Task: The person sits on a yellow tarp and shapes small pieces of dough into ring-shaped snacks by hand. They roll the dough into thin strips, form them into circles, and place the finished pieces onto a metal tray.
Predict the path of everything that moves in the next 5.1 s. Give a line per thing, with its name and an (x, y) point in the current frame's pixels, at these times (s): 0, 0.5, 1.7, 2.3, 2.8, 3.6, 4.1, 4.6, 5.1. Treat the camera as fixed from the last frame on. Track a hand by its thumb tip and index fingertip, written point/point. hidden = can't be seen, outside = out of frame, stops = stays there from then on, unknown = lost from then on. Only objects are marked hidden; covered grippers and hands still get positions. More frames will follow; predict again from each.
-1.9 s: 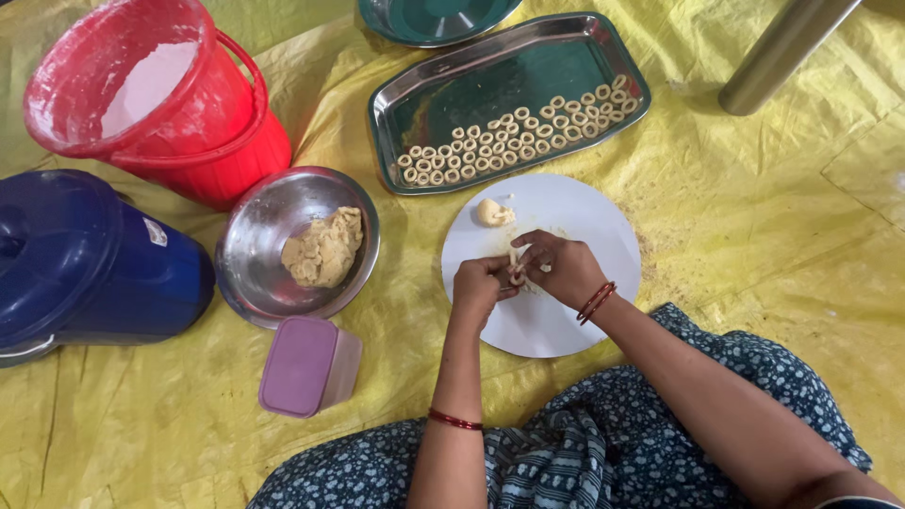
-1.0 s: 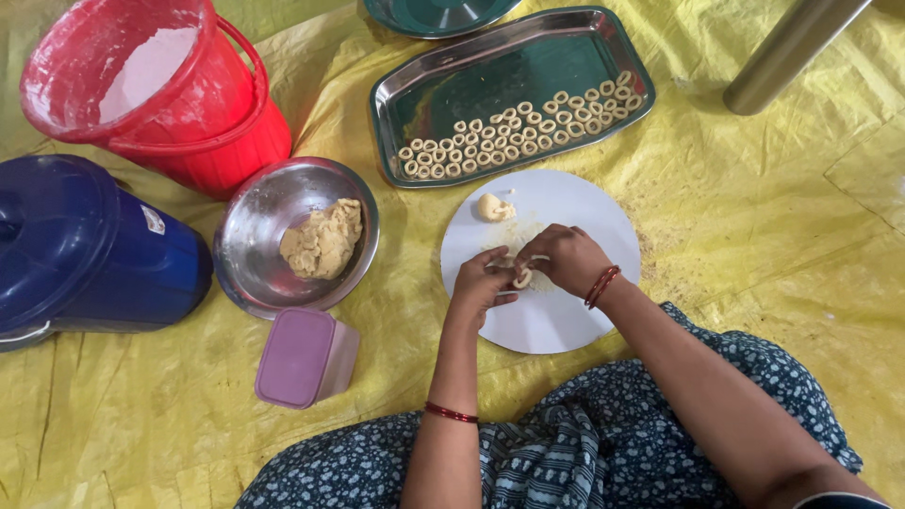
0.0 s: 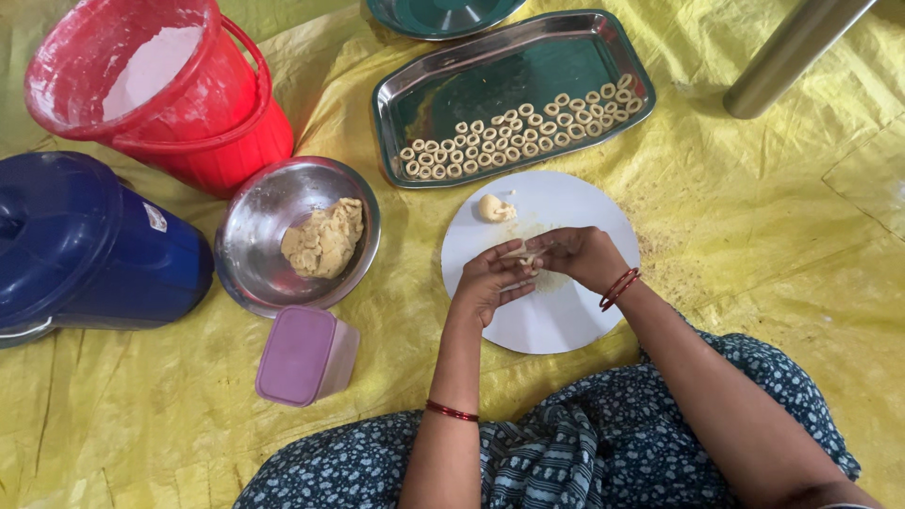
small dough ring: (527, 264) (533, 266) (531, 264) (529, 269) (530, 271) (528, 267) (527, 277) (465, 226) (442, 141)
left hand: (527, 269)/(520, 246) (526, 268)/(522, 246) (534, 274)/(525, 246) (531, 276)/(522, 228) (518, 264)/(508, 235) (523, 267)/(520, 236) (525, 267)/(522, 253) (454, 224)/(449, 214) (432, 143)/(436, 130)
right hand: (539, 262)/(536, 246) (537, 266)/(533, 251) (538, 270)/(534, 252) (539, 270)/(528, 253) (540, 268)/(536, 259) (536, 266)/(535, 256) (532, 268)/(528, 261) (579, 232)/(572, 215) (573, 235)/(566, 225)

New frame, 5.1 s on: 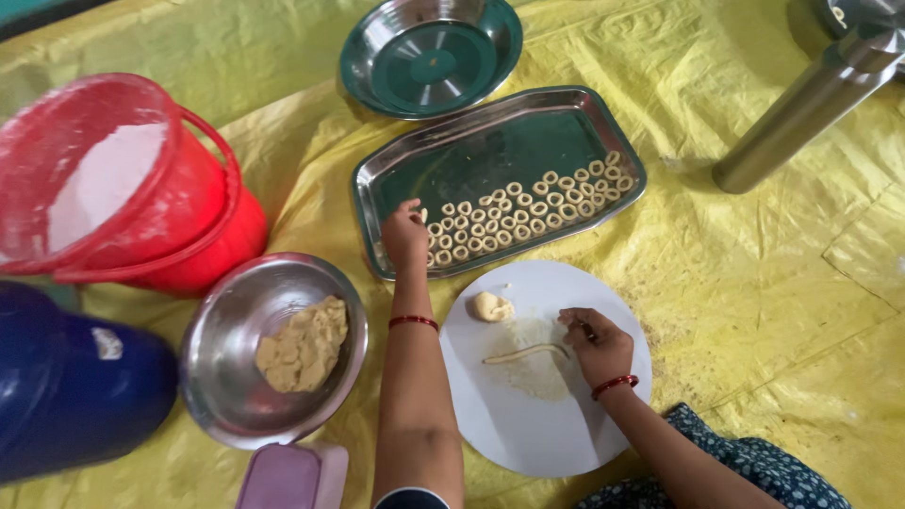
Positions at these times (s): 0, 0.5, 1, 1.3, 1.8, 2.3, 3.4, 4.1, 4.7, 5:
left hand: (413, 218)/(417, 204) (424, 216)/(434, 197) (421, 224)/(432, 199) (420, 221)/(426, 189) (417, 220)/(416, 189) (472, 353)/(480, 341) (515, 358)/(507, 338) (518, 362)/(519, 344) (517, 374)/(522, 352) (522, 372)/(527, 358)
right hand: (575, 327)/(567, 315) (570, 325)/(563, 317) (573, 326)/(565, 316) (572, 328)/(563, 319) (570, 320)/(563, 310) (555, 367)/(559, 351) (563, 359)/(553, 336) (551, 376)/(544, 350) (547, 388)/(534, 367) (545, 391)/(533, 369)

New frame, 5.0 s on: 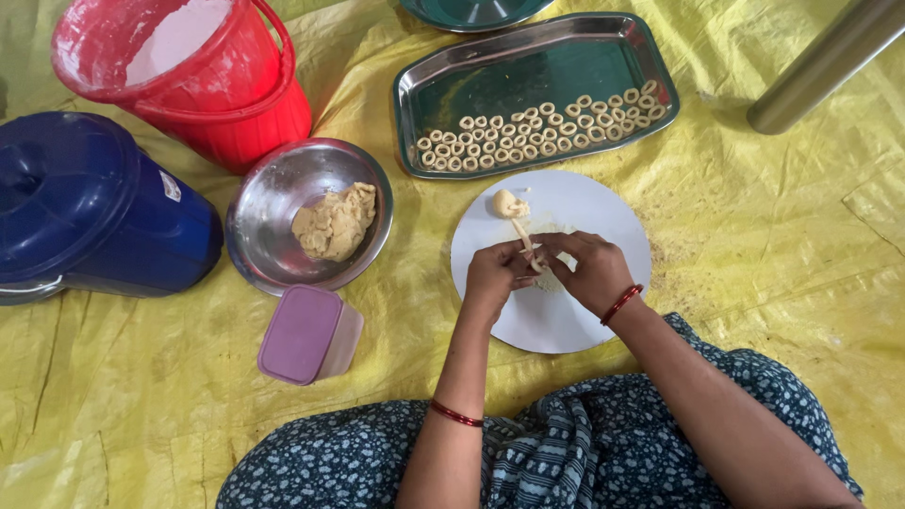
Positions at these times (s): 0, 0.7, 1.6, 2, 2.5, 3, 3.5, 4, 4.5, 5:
thin dough strip: (525, 240) hidden (544, 219) (533, 224) stops
small dough ring: hidden (549, 283) (541, 274) (535, 262) (539, 269) (533, 256) (534, 256) (498, 252) (511, 253) (501, 250)
left hand: (529, 253)/(535, 246) (540, 270)/(513, 246) (533, 267)/(528, 248) (526, 257)/(520, 241) (533, 263)/(522, 241) (520, 254)/(525, 242) (530, 256)/(527, 241) (506, 257)/(487, 234) (507, 252)/(495, 234) (501, 250)/(489, 235)
right hand: (546, 258)/(538, 237) (553, 276)/(536, 261) (567, 238)/(553, 226) (552, 262)/(550, 249) (547, 266)/(546, 255) (547, 263)/(544, 244) (545, 258)/(544, 243) (570, 243)/(557, 229) stops

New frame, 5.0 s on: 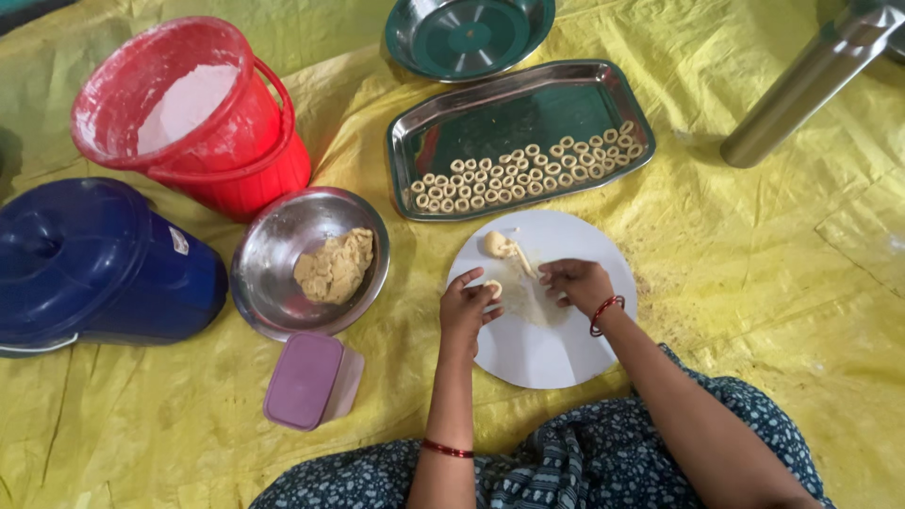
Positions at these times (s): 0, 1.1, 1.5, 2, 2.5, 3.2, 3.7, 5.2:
thin dough strip: (523, 260) (523, 260) (523, 260) (523, 260) (549, 270) (531, 330) (493, 343) (443, 369)
small dough ring: (492, 290) (454, 199) (444, 175) (428, 171) hidden hidden hidden hidden
left hand: (493, 289)/(481, 274) (432, 172)/(440, 150) (444, 178)/(445, 157) (468, 186)/(477, 173) (536, 283)/(548, 279) (524, 337)/(519, 311) (485, 353)/(464, 325) (432, 379)/(417, 355)
right hand: (555, 280)/(543, 270) (547, 277)/(545, 275) (545, 275)/(542, 274) (547, 276)/(542, 270) (576, 269)/(571, 253) (570, 323)/(571, 302) (517, 438)/(511, 419) (567, 465)/(568, 443)

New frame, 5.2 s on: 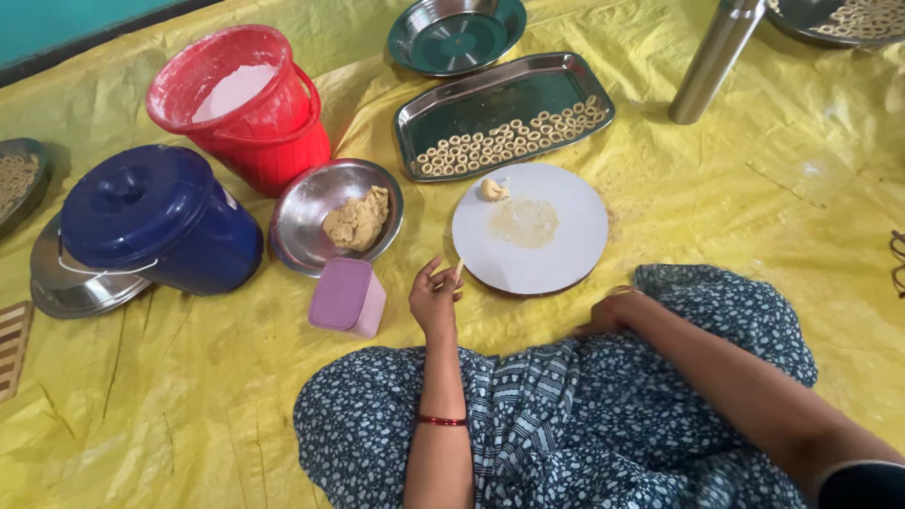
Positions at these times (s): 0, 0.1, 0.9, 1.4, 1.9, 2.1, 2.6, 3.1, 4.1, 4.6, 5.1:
thin dough strip: (460, 270) (458, 266) (516, 261) (530, 237) (534, 263) hidden hidden hidden hidden hidden hidden
left hand: (452, 271)/(438, 257) (452, 271)/(438, 259) (510, 264)/(504, 246) (517, 238)/(507, 222) (487, 230)/(486, 218) (490, 229)/(491, 218) (493, 231)/(496, 220) (495, 238)/(498, 225) (503, 234)/(505, 222) stops
right hand: (563, 340)/(563, 332) (567, 331)/(575, 320) (559, 308)/(556, 295) (535, 235)/(530, 236) (526, 257)/(521, 231) (525, 256)/(511, 239) (519, 260)/(534, 219) (519, 248)/(543, 205) (522, 257)/(531, 210) (521, 251)/(532, 202) (515, 279)/(515, 230)

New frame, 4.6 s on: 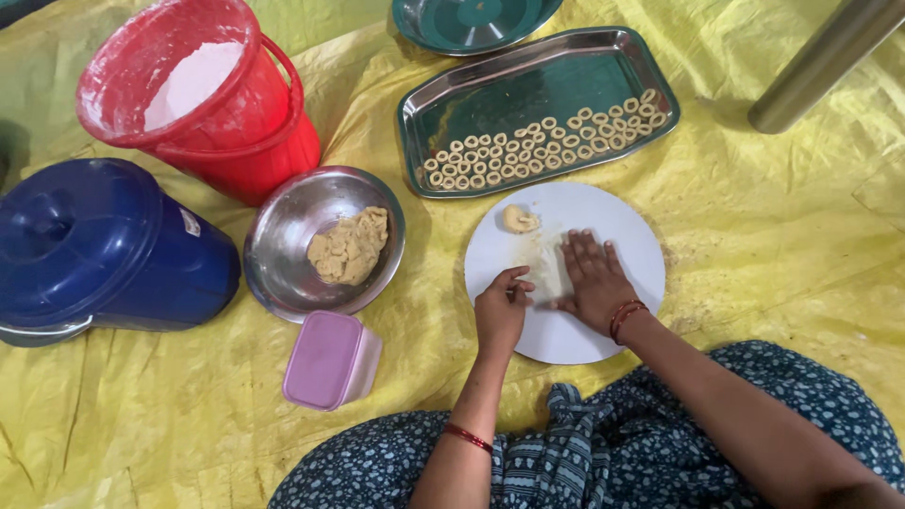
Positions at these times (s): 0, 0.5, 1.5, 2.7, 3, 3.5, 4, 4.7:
left hand: (519, 287)/(526, 270) (518, 286)/(523, 268) (522, 286)/(526, 268) (526, 285)/(530, 269) (527, 279)/(530, 266) (524, 271)/(524, 257) (510, 264)/(486, 244) (505, 263)/(478, 244)
right hand: (544, 307)/(562, 245) (534, 340)/(537, 275) (569, 281)/(576, 250) (534, 308)/(551, 257) (538, 317)/(560, 270) (537, 314)/(556, 257) (533, 307)/(557, 248) (553, 305)/(583, 251)

